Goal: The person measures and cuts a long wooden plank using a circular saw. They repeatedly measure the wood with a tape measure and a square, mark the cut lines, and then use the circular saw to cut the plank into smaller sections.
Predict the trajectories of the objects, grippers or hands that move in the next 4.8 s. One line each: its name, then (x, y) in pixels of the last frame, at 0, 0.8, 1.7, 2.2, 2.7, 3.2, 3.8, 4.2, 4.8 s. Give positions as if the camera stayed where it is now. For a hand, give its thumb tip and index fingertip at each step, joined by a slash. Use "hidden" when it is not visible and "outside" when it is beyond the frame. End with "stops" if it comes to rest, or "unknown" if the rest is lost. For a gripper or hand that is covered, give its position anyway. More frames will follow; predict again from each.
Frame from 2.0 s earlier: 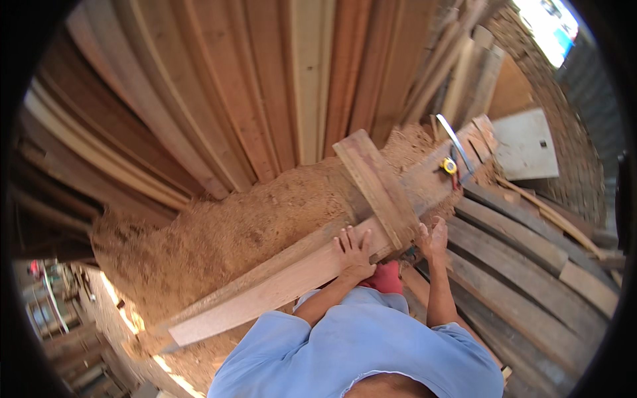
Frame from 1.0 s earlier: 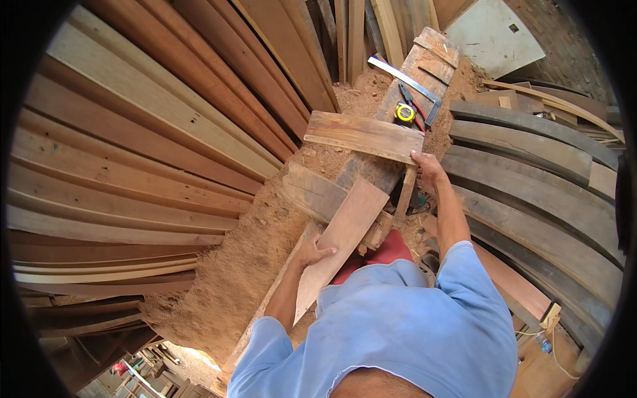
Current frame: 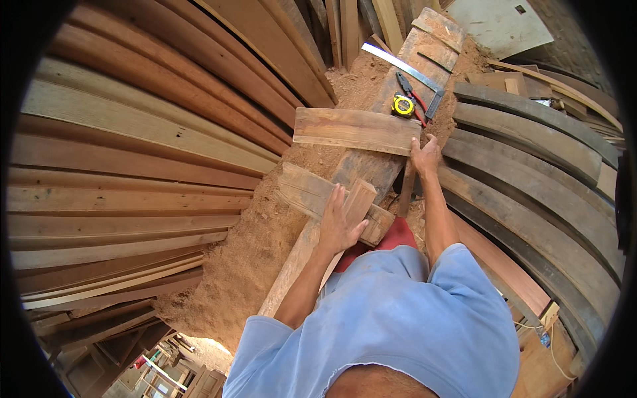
metal try square: (409, 71) (413, 73) (340, 170) (342, 171) (347, 169) (374, 158) (333, 185) stops
left hand: (365, 221)/(343, 189) (365, 202)/(348, 186) (358, 200)/(349, 195) (360, 200)/(352, 191) (361, 202)/(353, 182) (354, 168)/(351, 171) (363, 232)/(365, 201) (369, 225)/(370, 199) (369, 224)/(370, 197)
right hand: (413, 138)/(430, 135) (439, 108)/(438, 105) (366, 205)/(364, 198) (367, 205)/(364, 200) (373, 205)/(370, 201) (392, 204)/(390, 202) (363, 221)/(360, 216) (373, 210)/(374, 187) (373, 208)/(370, 190)

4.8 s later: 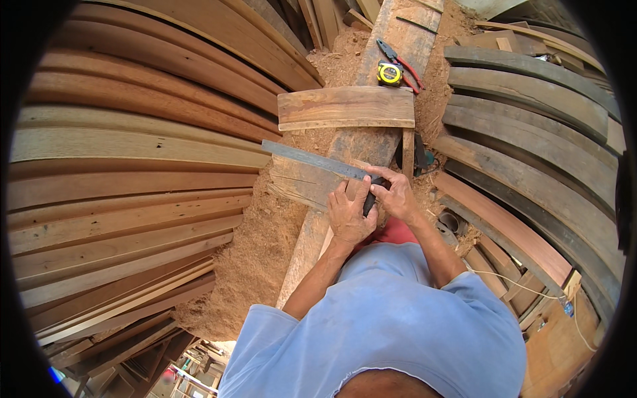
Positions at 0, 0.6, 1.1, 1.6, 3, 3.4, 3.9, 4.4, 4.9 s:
long wooden plank: (327, 242) (327, 243) (328, 243) (329, 242) (331, 258) (332, 247) stops
metal try square: (328, 164) (328, 165) (325, 165) (334, 156) (362, 149) (354, 147) (382, 167) stops
left hand: (371, 206)/(368, 176) (371, 207)/(368, 178) (372, 208)/(368, 180) (371, 205)/(350, 178) (328, 209)/(326, 188) (307, 156)/(304, 152) (347, 164)/(348, 163) stops
right hand: (373, 189)/(368, 169) (375, 179)/(363, 163) (375, 181)/(366, 172) (375, 185)/(370, 181) (327, 223)/(323, 199) (357, 218)/(374, 195) (345, 219)/(362, 205) stops

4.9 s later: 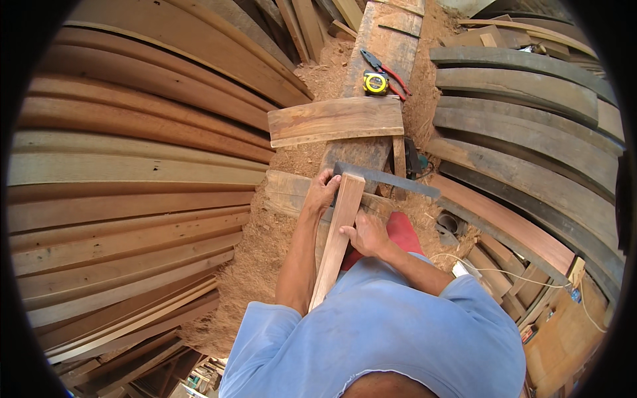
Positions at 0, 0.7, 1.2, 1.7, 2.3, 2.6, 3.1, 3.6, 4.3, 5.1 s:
long wooden plank: (332, 255) (332, 277) (331, 262) (327, 266) (326, 262) (325, 262) (326, 261) (324, 262) (328, 255) (334, 249)
metal try square: (376, 176) (392, 192) (391, 162) (388, 149) (366, 133) (366, 132) (360, 131) (381, 133) (399, 150) (341, 157)
left hand: (341, 176)/(342, 176) (364, 230)/(366, 222) (322, 265)/(330, 259) (325, 261)/(317, 259) (329, 259)/(314, 255) (330, 270)/(315, 260) (320, 267)/(321, 260) (315, 265)/(315, 264) (326, 262)/(315, 252) (340, 269)/(323, 264)
right hand: (342, 230)/(358, 219) (357, 222)/(361, 206) (353, 197)/(373, 187) (365, 182)/(378, 170) (346, 169)/(360, 158) (348, 172)/(362, 160) (346, 171)/(356, 158) (375, 176)/(381, 167) (393, 178)/(398, 173) (377, 187)/(376, 181)

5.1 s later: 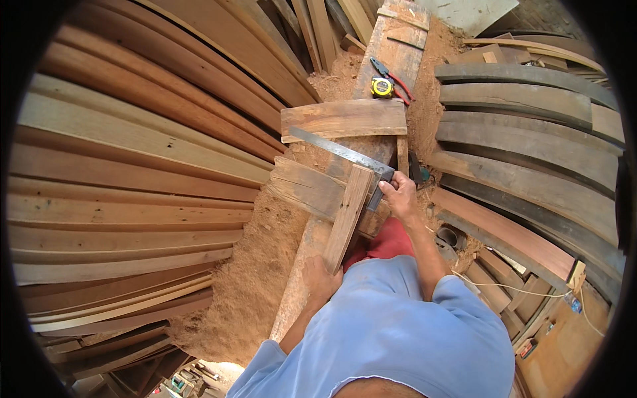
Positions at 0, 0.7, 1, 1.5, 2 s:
metal try square: (348, 154) (340, 160) (345, 158) (367, 152) (366, 152)
left hand: (340, 268)/(323, 262) (339, 271)/(320, 263) (352, 228)/(326, 204) (369, 191)/(368, 181) (371, 196)/(366, 180)
right hand: (381, 185)/(380, 179) (374, 185)/(370, 182) (378, 183)/(375, 182) (395, 182)/(393, 179) (393, 180)/(391, 180)

